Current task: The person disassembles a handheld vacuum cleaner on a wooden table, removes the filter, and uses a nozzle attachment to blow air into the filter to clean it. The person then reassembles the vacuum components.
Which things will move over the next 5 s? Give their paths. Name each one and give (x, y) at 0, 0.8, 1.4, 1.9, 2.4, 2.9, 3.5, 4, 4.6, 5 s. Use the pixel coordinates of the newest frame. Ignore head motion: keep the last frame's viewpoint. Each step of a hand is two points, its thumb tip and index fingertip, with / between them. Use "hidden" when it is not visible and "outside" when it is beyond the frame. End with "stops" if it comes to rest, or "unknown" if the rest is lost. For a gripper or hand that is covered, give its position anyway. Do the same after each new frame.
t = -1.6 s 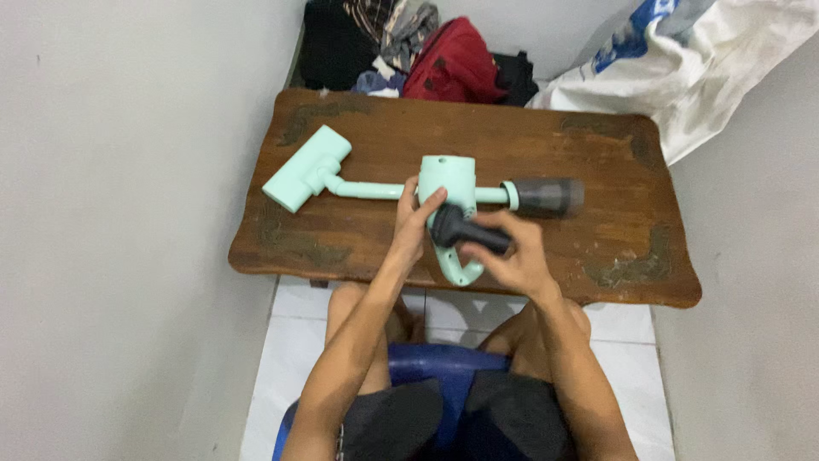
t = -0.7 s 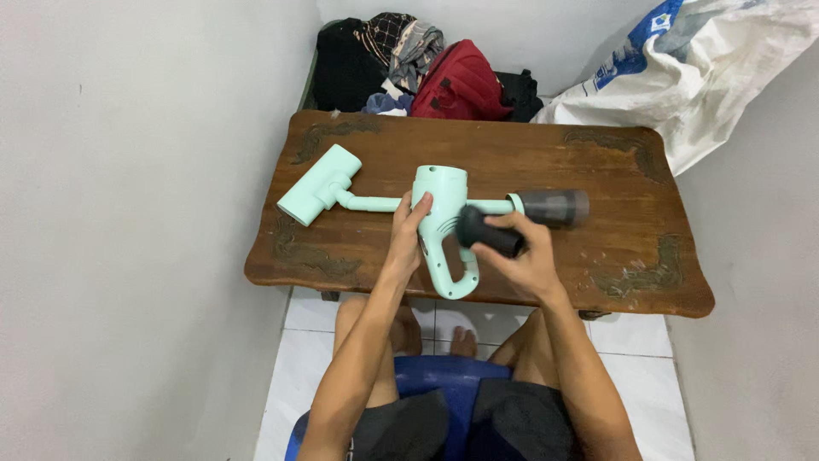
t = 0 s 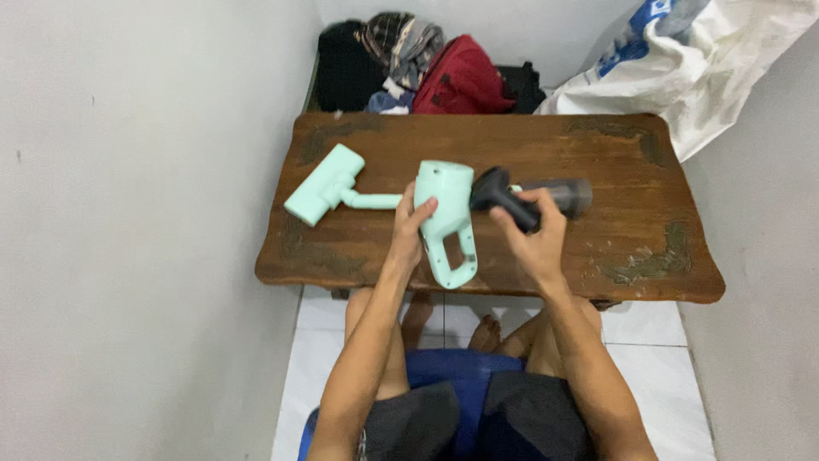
mint green vacuum motor body: (445, 213) (445, 213) (436, 207) (435, 207) (438, 203) (433, 208) (434, 208) (419, 204) stops
black brush nozzle attachment: (503, 197) (496, 213) (495, 204) (498, 204) (481, 218) (479, 211) (483, 206) (477, 210) (487, 221) (477, 226)
left hand: (434, 201)/(430, 177) (458, 233)/(441, 178) (453, 227)/(431, 175) (457, 224)/(426, 172) (461, 227)/(425, 170) (449, 215)/(424, 169) (420, 191)/(426, 178) (402, 193)/(409, 171) (401, 194)/(417, 174) (403, 201)/(416, 178)
right hand: (496, 208)/(513, 198) (489, 231)/(499, 212) (490, 217)/(511, 203) (487, 215)/(509, 203) (474, 238)/(485, 218) (477, 225)/(489, 211) (479, 216)/(496, 204) (471, 231)/(493, 204) (477, 238)/(503, 215) (469, 249)/(492, 221)

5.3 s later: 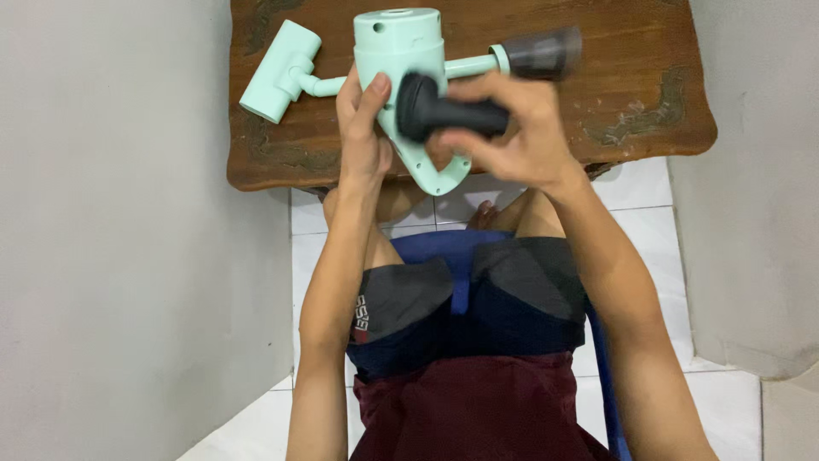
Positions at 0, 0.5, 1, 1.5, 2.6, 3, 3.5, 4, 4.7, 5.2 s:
mint green vacuum motor body: (401, 87) (396, 92) (407, 113) (406, 114) (427, 111) (432, 111) (432, 109) (435, 114) (435, 110) (433, 100)
black brush nozzle attachment: (445, 113) (455, 102) (454, 109) (487, 79) (469, 125) (499, 85) (505, 87) (505, 91) (513, 81) (499, 97)
left hand: (379, 77)/(391, 46) (376, 83)/(384, 51) (390, 97)/(398, 66) (383, 97)/(399, 76) (407, 79)/(428, 65) (407, 84)/(428, 66) (409, 79)/(432, 71) (412, 85)/(431, 66) (453, 124)/(429, 55) (459, 129)/(417, 49)
right hand: (444, 142)/(455, 96) (448, 127)/(465, 85) (452, 131)/(464, 93) (471, 100)/(498, 77) (466, 146)/(470, 111) (495, 103)/(514, 72) (494, 108)/(515, 76) (491, 118)/(508, 82) (505, 104)/(520, 73) (493, 119)/(506, 84)

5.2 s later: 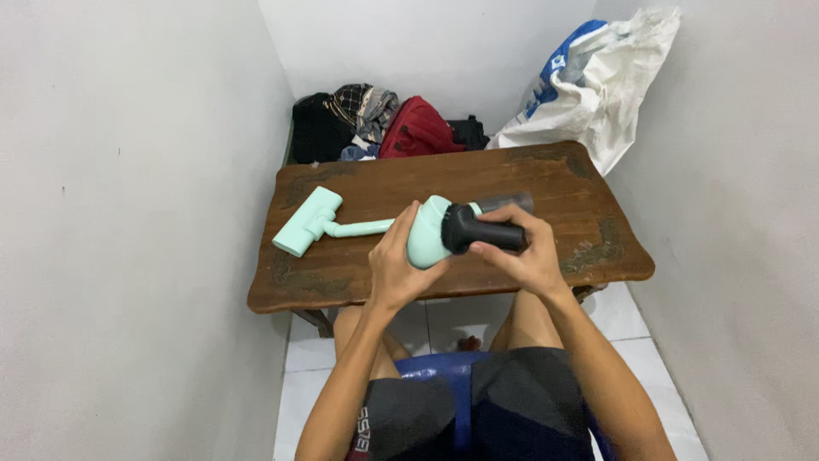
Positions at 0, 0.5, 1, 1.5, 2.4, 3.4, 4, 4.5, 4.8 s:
mint green vacuum motor body: (427, 236) (422, 241) (417, 241) (417, 242) (416, 243) (389, 260) (401, 264) (414, 262) (423, 257)
black brush nozzle attachment: (477, 230) (482, 223) (481, 233) (489, 222) (476, 231) (446, 255) (452, 251) stops
left hand: (449, 257)/(415, 201) (442, 261)/(426, 207) (439, 264)/(428, 206) (442, 262)/(427, 205) (439, 263)/(424, 207) (362, 236)/(376, 226) (373, 252)/(393, 242) (395, 251)/(396, 237) (424, 264)/(412, 243)
right hand: (475, 246)/(481, 222) (474, 238)/(487, 215) (477, 247)/(486, 232) (481, 237)/(496, 220) (471, 240)/(485, 224) (438, 275)/(440, 242) (394, 307)/(424, 244) (411, 297)/(435, 241) (412, 283)/(440, 233)

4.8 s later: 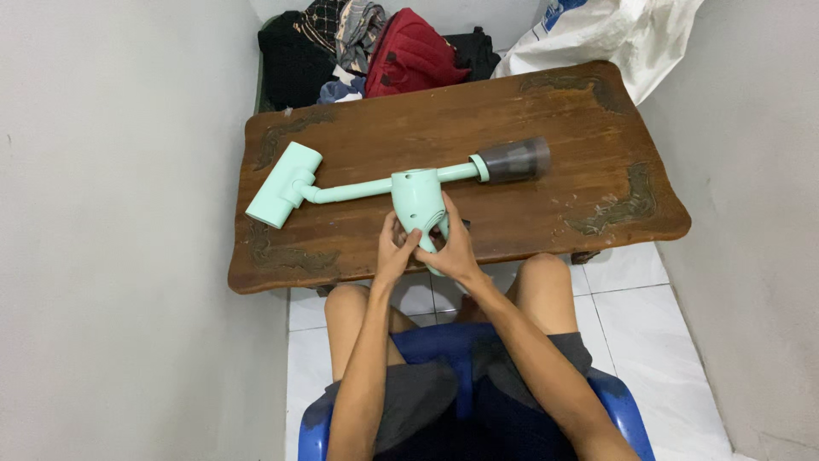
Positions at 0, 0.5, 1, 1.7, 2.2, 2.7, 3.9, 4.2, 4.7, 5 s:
mint green vacuum motor body: (421, 215) (419, 218) (407, 226) (391, 224) (389, 223) (405, 225) (586, 177) (596, 194) (517, 219) (462, 235)
left hand: (423, 222)/(409, 198) (413, 223)/(405, 200) (400, 218)/(397, 200) (390, 222)/(372, 200) (384, 218)/(369, 197) (366, 213)/(373, 188) (435, 230)/(403, 203) (423, 234)/(395, 201) (483, 234)/(472, 193) (450, 249)/(447, 213)
right hand: (409, 245)/(440, 186) (421, 243)/(414, 203) (404, 248)/(407, 216) (399, 233)/(398, 255) (402, 241)/(388, 247) (431, 224)/(415, 251) (571, 202)/(576, 209) (573, 218)/(592, 224) (565, 230)/(529, 265) (509, 234)/(481, 279)

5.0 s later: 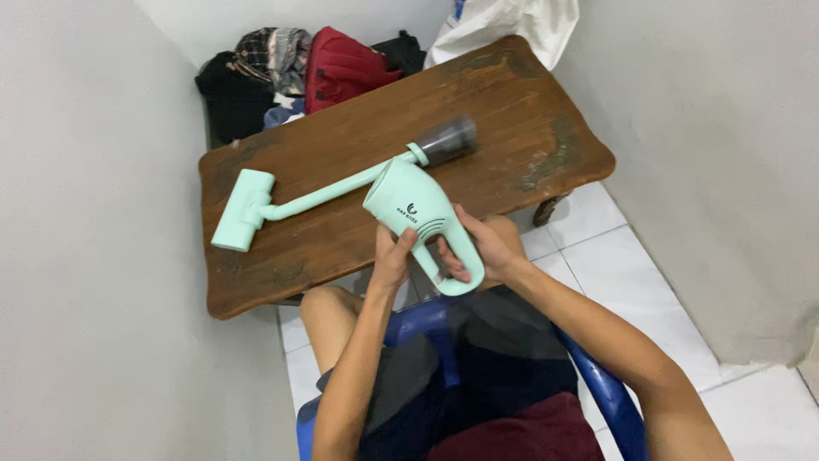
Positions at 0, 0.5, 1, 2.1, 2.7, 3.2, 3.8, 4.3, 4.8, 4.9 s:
mint green vacuum motor body: (418, 218) (362, 237) (393, 242) (382, 238) (367, 242) (356, 245) (322, 244) (328, 251) (333, 226) (338, 229)
black brush nozzle attachment: (395, 206) (394, 204) (391, 216) (385, 225) (418, 201) (406, 208) (399, 211) stops
left hand: (410, 232)/(403, 202) (389, 244)/(338, 216) (407, 262)/(365, 220) (397, 260)/(355, 217) (386, 248)/(352, 225) (337, 245)/(361, 229) (288, 260)/(330, 215) (284, 252)/(327, 217) (295, 259)/(325, 222) (303, 257)/(325, 223)
right hand: (459, 206)/(443, 252) (403, 225)/(394, 191) (425, 230)/(401, 203) (418, 238)/(394, 210) (436, 207)/(428, 181) (412, 220)/(420, 198) (375, 299)/(369, 268) (389, 297)/(382, 291) (414, 252)/(391, 254) (417, 231)/(394, 239)

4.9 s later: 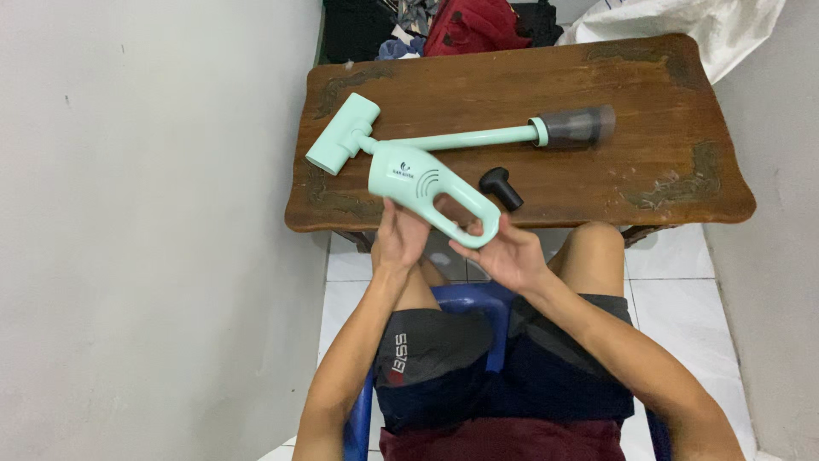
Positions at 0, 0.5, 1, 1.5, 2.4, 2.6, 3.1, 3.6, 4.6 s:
mint green vacuum motor body: (425, 186) (420, 192) (402, 216) (461, 201) (644, 152) (660, 136) (664, 157) (674, 151) (678, 150)
left hand: (383, 201)/(410, 175) (379, 192)/(420, 169) (353, 199)/(406, 176) (413, 212)/(425, 184) (631, 174)/(610, 142) (680, 173)/(623, 127) (688, 200)/(645, 153) (695, 201)/(654, 155) (662, 210)/(636, 154)
right hand: (506, 214)/(477, 214) (461, 271)/(465, 244) (444, 295)/(448, 246) (495, 224)/(498, 214) (605, 219)/(691, 168) (639, 188)/(695, 157) (635, 198)/(681, 168) (640, 188)/(686, 157) (728, 149)/(722, 150)

